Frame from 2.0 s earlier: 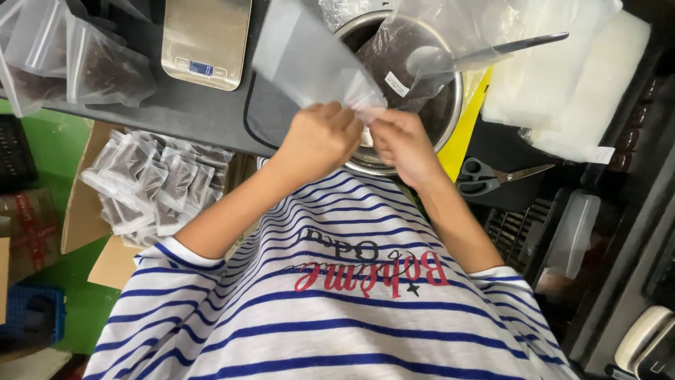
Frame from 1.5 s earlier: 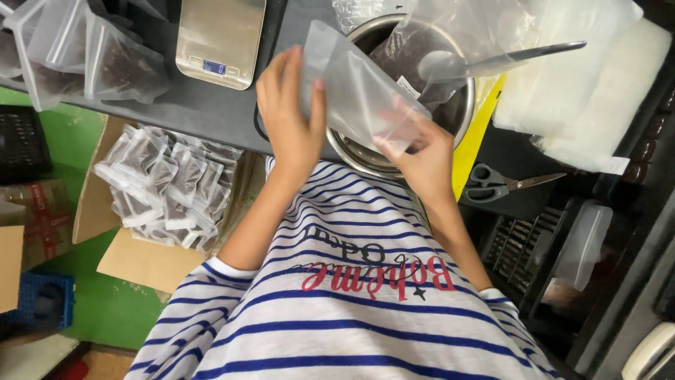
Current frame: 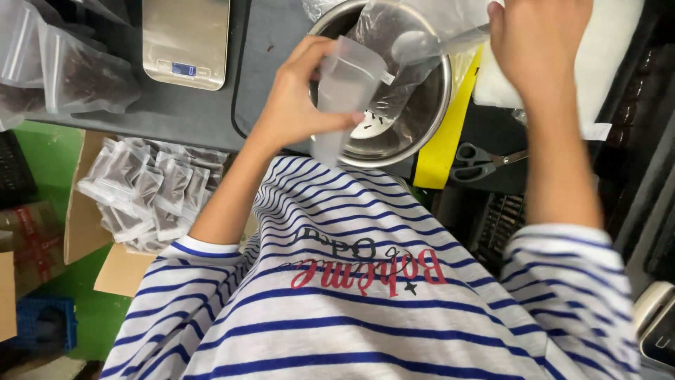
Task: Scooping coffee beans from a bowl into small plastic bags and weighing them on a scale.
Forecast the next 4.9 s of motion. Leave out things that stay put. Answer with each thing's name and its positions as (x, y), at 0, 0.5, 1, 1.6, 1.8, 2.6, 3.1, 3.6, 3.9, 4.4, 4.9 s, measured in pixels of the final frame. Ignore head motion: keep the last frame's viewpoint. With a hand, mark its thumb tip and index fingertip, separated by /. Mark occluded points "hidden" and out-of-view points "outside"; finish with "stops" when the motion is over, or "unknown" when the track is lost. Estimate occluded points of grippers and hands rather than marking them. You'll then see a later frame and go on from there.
small frosted zip pouch: (343, 95) (346, 105) (350, 112) (354, 102) (352, 97) (359, 110) (361, 58) (387, 29) (398, 35) (354, 97) (355, 93)
long metal spoon: hidden outside (449, 56) (442, 59) (445, 65) (477, 46) (499, 25) outside (497, 3) (434, 16) (431, 67)
left hand: (357, 112)/(350, 51) (313, 71)/(345, 76) (324, 74)/(343, 83) (325, 68)/(341, 76) (328, 64)/(349, 63) (345, 76)/(354, 67) (379, 99)/(350, 13) (395, 63)/outside (410, 73)/outside (345, 66)/(350, 67) (342, 64)/(350, 64)

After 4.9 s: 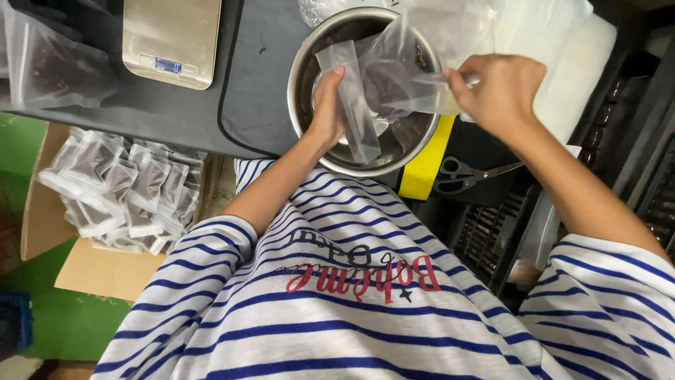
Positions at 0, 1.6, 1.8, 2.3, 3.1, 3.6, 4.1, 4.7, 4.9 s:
small frosted zip pouch: (350, 100) outside outside outside outside outside outside (359, 103) (352, 103)
long metal spoon: (427, 79) (564, 54) (472, 65) (444, 65) (508, 44) outside (462, 27) (436, 86) (440, 85)
left hand: (339, 70)/(346, 69) (290, 2)/outside (288, 1)/outside (297, 15)/outside (290, 8)/outside (290, 24)/outside (277, 11)/outside (357, 81)/(357, 69) (349, 74)/(354, 63)
right hand: (449, 65)/(456, 78) (598, 67)/(609, 82) (516, 66)/(544, 94) (458, 71)/(483, 100) (529, 39)/(554, 100) outside/(663, 6) (513, 65)/(498, 60) (457, 85)/(466, 87) (455, 84)/(457, 87)

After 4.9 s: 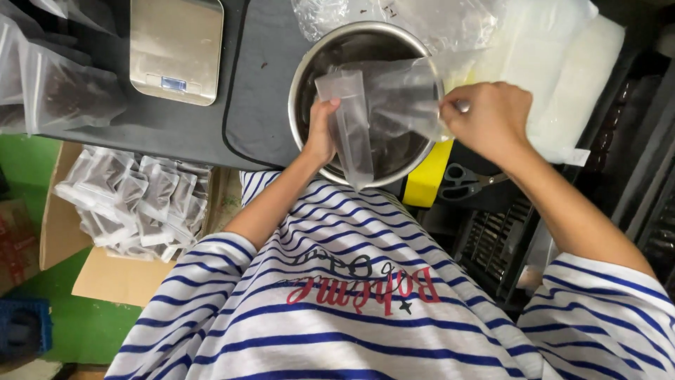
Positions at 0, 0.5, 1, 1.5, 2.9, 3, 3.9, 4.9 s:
small frosted zip pouch: (348, 125) (372, 103) (404, 87) (410, 87) hidden hidden (185, 60) (251, 60)
long metal spoon: (435, 107) (497, 89) (568, 77) (536, 73) (556, 83) (558, 84) (501, 82) (472, 33)
large clear labelled bag of beans: (401, 97) (401, 97) (401, 97) (401, 97) (401, 97) (401, 97) (396, 83) (397, 84)
left hand: (344, 98)/(349, 85) (379, 131)/(375, 73) (405, 121)/(400, 44) (420, 113)/(398, 40) unknown
right hand: (450, 106)/(452, 108) (528, 91)/(525, 92) (603, 81)/(606, 80) (588, 74)/(592, 87) unknown

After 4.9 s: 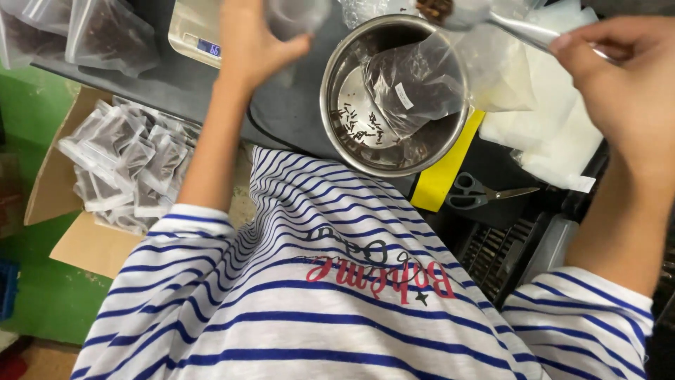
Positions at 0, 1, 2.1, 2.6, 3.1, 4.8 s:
small frosted zip pouch: (295, 23) (228, 22) outside outside outside outside
long metal spoon: (512, 26) (596, 105) hidden hidden hidden hidden
large clear labelled bag of beans: (427, 79) (427, 79) (429, 55) (383, 61) stops
stainless steel bowl: (394, 95) (394, 95) hidden hidden outside (599, 155)
left hand: (320, 43)/outside (269, 9)/outside (416, 17)/(412, 34) (326, 37)/outside (244, 0)/outside outside
right hand: (558, 37)/(559, 41) (541, 140)/(543, 156) unknown

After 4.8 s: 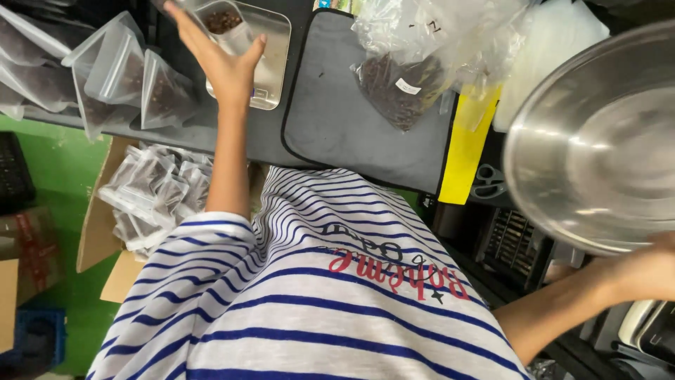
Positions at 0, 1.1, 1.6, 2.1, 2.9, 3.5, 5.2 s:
long metal spoon: hidden (497, 126) (644, 123) (521, 105) (462, 102) (533, 125) (458, 69)
large clear labelled bag of beans: (411, 79) (416, 97) (416, 95) (416, 93) (437, 98) (415, 84) (415, 84)
stainless steel bowl: (622, 142) (408, 111) stops
left hand: (263, 33)/(170, 7) (407, 120)/(407, 122) unknown
right hand: (667, 241)/(664, 250) (483, 152)/(467, 151) (673, 174)/(651, 170) (549, 82)/(526, 104) (489, 99)/(467, 102) (585, 173)/(567, 172) (481, 63)/(464, 73)

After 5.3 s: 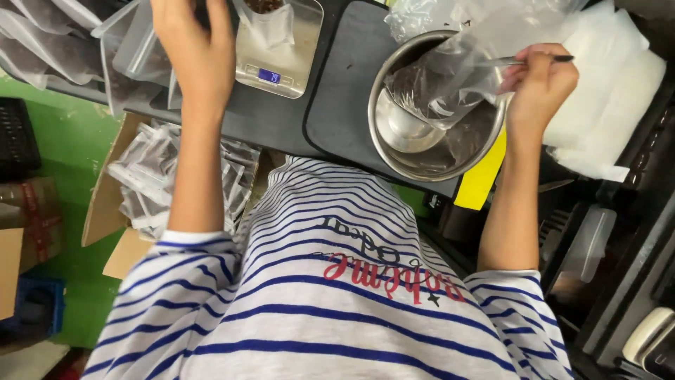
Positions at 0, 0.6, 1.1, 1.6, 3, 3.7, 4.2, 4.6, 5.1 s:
small frosted zip pouch: (267, 19) (267, 19) (270, 19) (339, 41) (349, 81) (359, 84) (348, 83) (358, 81) (431, 60)
long metal spoon: (504, 62) (580, 115) (518, 65) (518, 85) (520, 93) (515, 89) (513, 84) (558, 99) (534, 132)
right hand: (535, 58)/(520, 59) (641, 153)/(612, 154) (538, 58)/(526, 61) (548, 83)/(531, 81) (551, 95)/(532, 94) (541, 89)/(524, 93) (537, 86)/(523, 89) (605, 132)/(580, 132) (544, 200)/(523, 187)

